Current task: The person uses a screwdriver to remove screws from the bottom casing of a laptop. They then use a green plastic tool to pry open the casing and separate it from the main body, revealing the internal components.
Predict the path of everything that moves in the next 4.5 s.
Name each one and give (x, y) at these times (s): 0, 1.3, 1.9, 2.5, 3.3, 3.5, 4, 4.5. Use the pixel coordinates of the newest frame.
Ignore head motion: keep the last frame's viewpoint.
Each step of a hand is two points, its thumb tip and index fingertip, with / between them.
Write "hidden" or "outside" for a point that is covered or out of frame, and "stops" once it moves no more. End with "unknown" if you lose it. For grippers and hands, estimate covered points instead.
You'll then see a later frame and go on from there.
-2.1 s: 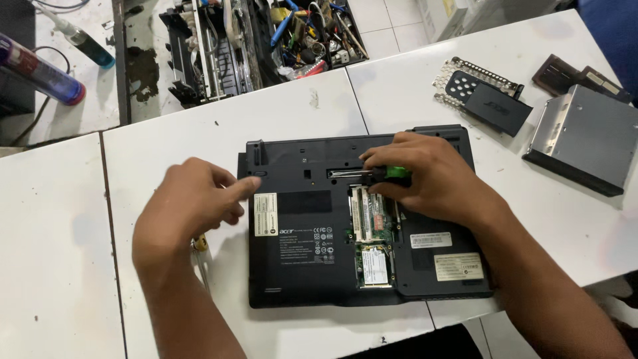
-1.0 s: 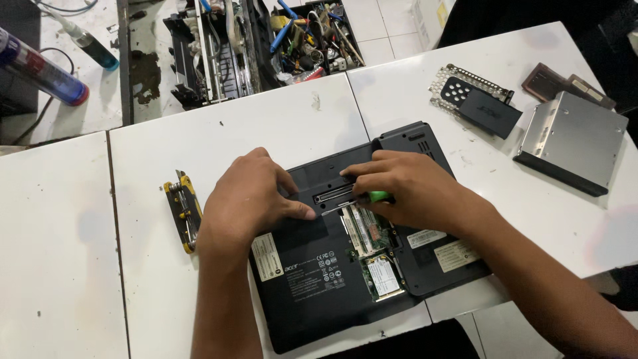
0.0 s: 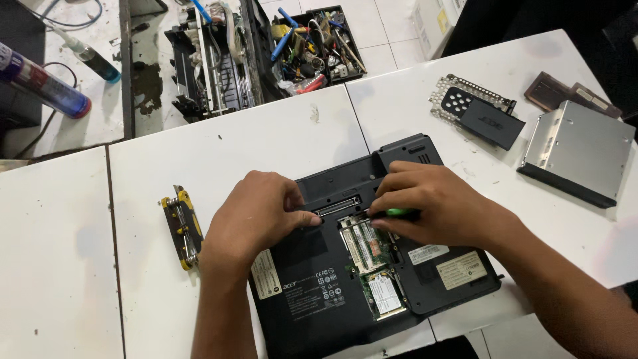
black Acer laptop: (364, 249) (360, 240) (351, 242) stops
green-handled screwdriver: (393, 212) hidden hidden hidden (399, 224) hidden hidden hidden
metal screwdriver shaft with black collar: (357, 222) hidden hidden hidden (367, 216) (363, 215) (368, 201) (349, 199)
left hand: (319, 224)/(298, 217) (348, 257)/(354, 188) (340, 241)/(329, 194) (339, 240)/(330, 194) (328, 203)/(324, 200) (330, 207)/(327, 199) (318, 203)/(321, 201) (317, 205)/(321, 199)
right hand: (372, 227)/(371, 216) (372, 255)/(379, 251) (357, 266)/(353, 257) (355, 273)/(368, 264) (382, 225)/(383, 214) (376, 222)/(374, 211) (388, 212)/(382, 202) (370, 212)/(365, 201)

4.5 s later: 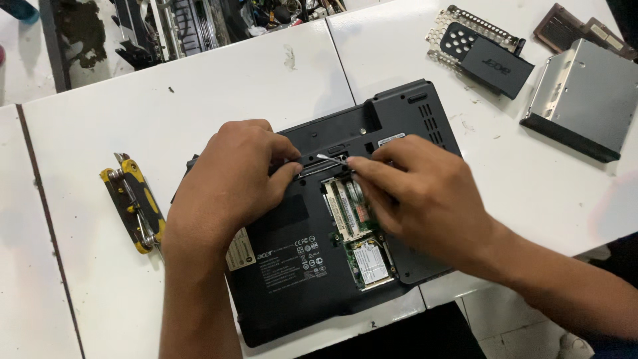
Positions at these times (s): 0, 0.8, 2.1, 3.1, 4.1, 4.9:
black Acer laptop: (334, 214) (333, 214) (348, 217) stops
green-handled screwdriver: hidden hidden (388, 161) (386, 166) (377, 114) (365, 127)
metal screwdriver shaft with black collar: (333, 160) (327, 168) (336, 156) (333, 162) (231, 65) (316, 133)
left hand: (295, 168)/(300, 161) (284, 166)/(302, 162) (242, 168)/(276, 131) (251, 171)/(266, 142) (183, 49)/(224, 43) (339, 146)/(343, 75)
right hand: (358, 176)/(352, 162) (345, 179)/(342, 169) (357, 169)/(351, 153) (356, 173)/(352, 160) (345, 119)/(350, 91) (340, 145)/(339, 122)

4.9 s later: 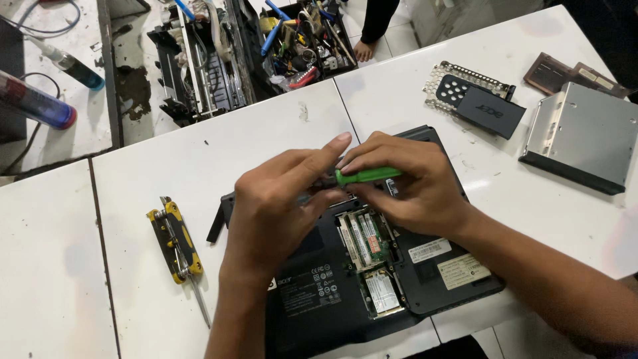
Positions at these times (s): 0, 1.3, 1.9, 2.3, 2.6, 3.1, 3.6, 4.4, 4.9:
black Acer laptop: (361, 247) (361, 247) (354, 233) (354, 232) (350, 232) (356, 243) stops
green-handled screwdriver: (365, 176) (360, 163) (342, 173) (313, 186) (311, 195) (317, 196) (311, 185) (303, 185) (291, 190)
metal screwdriver shaft with black collar: (325, 182) (316, 171) (306, 194) (301, 198) (298, 201) (294, 206) (285, 204) hidden hidden
left hand: (345, 190)/(344, 138) (305, 203)/(309, 171) (271, 202)/(282, 178) (290, 186)/(299, 166) (277, 182)/(285, 171) (278, 178)/(285, 167) (269, 175)/(280, 164) (300, 199)/(298, 184) (304, 195)/(287, 194)
right hand: (346, 190)/(343, 172) (344, 165)/(340, 155) (319, 187)/(314, 173) (292, 200)/(290, 187) (293, 207)/(289, 192) (297, 204)/(296, 190) (298, 201)/(295, 183) (288, 206)/(284, 170) (291, 200)/(264, 165)

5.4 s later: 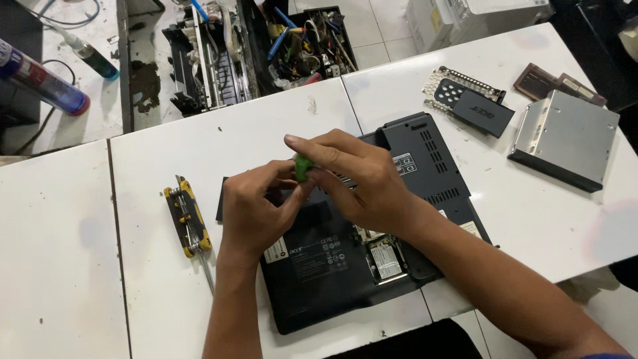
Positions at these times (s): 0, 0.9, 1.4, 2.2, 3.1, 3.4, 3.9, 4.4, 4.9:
right hand: (309, 168)/(289, 138) (290, 176)/(287, 149) (293, 181)/(299, 154) (300, 169)/(292, 154) (304, 167)/(302, 142) (299, 180)/(299, 152) (296, 177)/(292, 154) (299, 177)/(301, 155) (299, 187)/(303, 156)

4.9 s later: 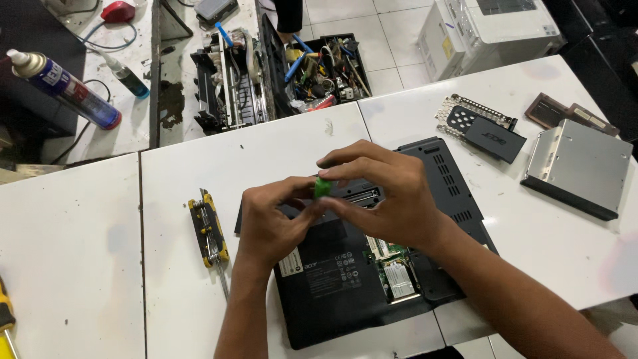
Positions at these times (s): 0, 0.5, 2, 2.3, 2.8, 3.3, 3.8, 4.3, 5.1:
green-handled screwdriver: (321, 188) (322, 191) (329, 183) (368, 151) (394, 138) (391, 141) (370, 140) (342, 147) (359, 157)
metal screwdriver shaft with black collar: hidden hidden hidden (330, 169) (340, 165) (337, 170) (329, 165) (317, 173) (332, 187)
left hand: (333, 205)/(324, 182) (329, 203)/(319, 190) (338, 200)/(330, 170) (327, 201)/(313, 163) (329, 192)/(321, 174) (330, 190)/(317, 177) (288, 174)/(286, 171) (266, 177)/(270, 174) (306, 188)/(304, 182)
right hand: (318, 204)/(324, 176) (316, 199)/(317, 180) (335, 189)/(331, 166) (378, 160)/(392, 131) (409, 142)/(435, 110) (405, 141)/(430, 113) (381, 141)/(402, 110) (347, 151)/(355, 120) (352, 147)/(359, 129)

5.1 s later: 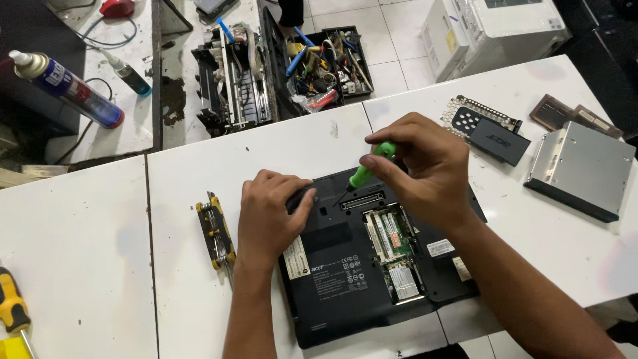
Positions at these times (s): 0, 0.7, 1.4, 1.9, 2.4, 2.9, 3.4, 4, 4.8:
black Acer laptop: (377, 244) (375, 244) (381, 241) (380, 242) (387, 244) (394, 243) (407, 239) (407, 237) (402, 240)
green-handled screwdriver: (369, 168) (358, 177) (377, 184) (410, 172) (351, 207) (362, 206) (378, 217) (378, 215) (372, 204)
left hand: (313, 192)/(311, 186) (317, 187)/(304, 214) (313, 199)/(306, 212) (318, 201)/(308, 217) (317, 194)/(308, 207) (271, 181)/(293, 180) (290, 216)/(292, 182) (292, 213)/(293, 181) (282, 205)/(291, 177)
right hand: (362, 157)/(369, 139) (347, 173)/(349, 153) (371, 180)/(374, 155) (392, 175)/(380, 130) (339, 269)/(347, 207) (342, 263)/(349, 202) (349, 264)/(363, 209) (349, 261)/(362, 207) (348, 255)/(350, 199)

